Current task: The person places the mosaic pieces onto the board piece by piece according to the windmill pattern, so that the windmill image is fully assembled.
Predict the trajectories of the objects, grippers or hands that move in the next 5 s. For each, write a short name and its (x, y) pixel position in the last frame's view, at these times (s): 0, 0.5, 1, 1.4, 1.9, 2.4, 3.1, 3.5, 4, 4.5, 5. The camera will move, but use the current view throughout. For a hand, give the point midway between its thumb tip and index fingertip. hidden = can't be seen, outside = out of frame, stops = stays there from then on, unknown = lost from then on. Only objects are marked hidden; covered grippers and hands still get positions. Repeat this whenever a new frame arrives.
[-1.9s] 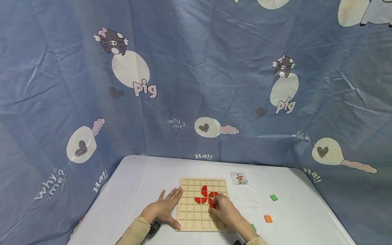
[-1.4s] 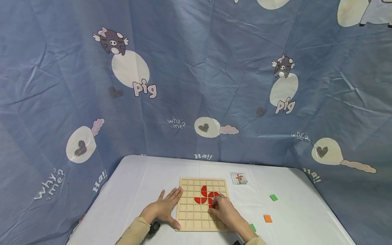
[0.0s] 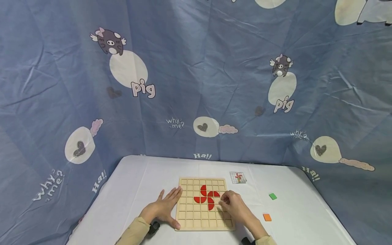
green square tile: (273, 196) (273, 196) (274, 195) (273, 196) (273, 195) (273, 196) (244, 191) (222, 193) (207, 203) (205, 206) (204, 206)
right hand: (217, 202) (248, 193) (267, 194) (269, 195) (271, 197) (270, 198) (241, 192) (220, 194) (203, 203) (202, 206) (201, 207)

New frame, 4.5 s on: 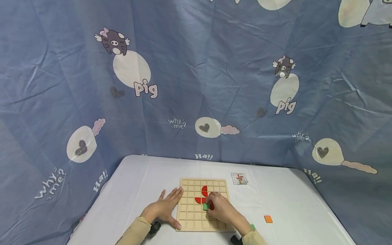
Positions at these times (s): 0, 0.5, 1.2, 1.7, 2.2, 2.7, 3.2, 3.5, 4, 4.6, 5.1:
orange square tile: (268, 219) (268, 219) (268, 219) (268, 219) (268, 219) (268, 219) (268, 219) (269, 219) (269, 219) (253, 208) (222, 205)
right hand: (203, 207) (202, 208) (201, 208) (202, 207) (225, 204) (258, 210) (264, 217) (263, 219) (264, 220) (247, 208) (218, 206)

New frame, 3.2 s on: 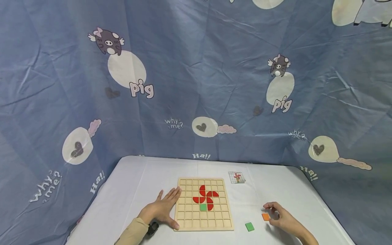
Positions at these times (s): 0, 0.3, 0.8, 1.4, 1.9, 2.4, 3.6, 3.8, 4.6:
orange square tile: (266, 216) (266, 217) (266, 217) (250, 206) (220, 204) (204, 212) stops
right hand: (261, 215) (260, 217) (261, 218) (244, 206) (215, 205) (200, 213) (198, 215) (199, 214) (236, 207)

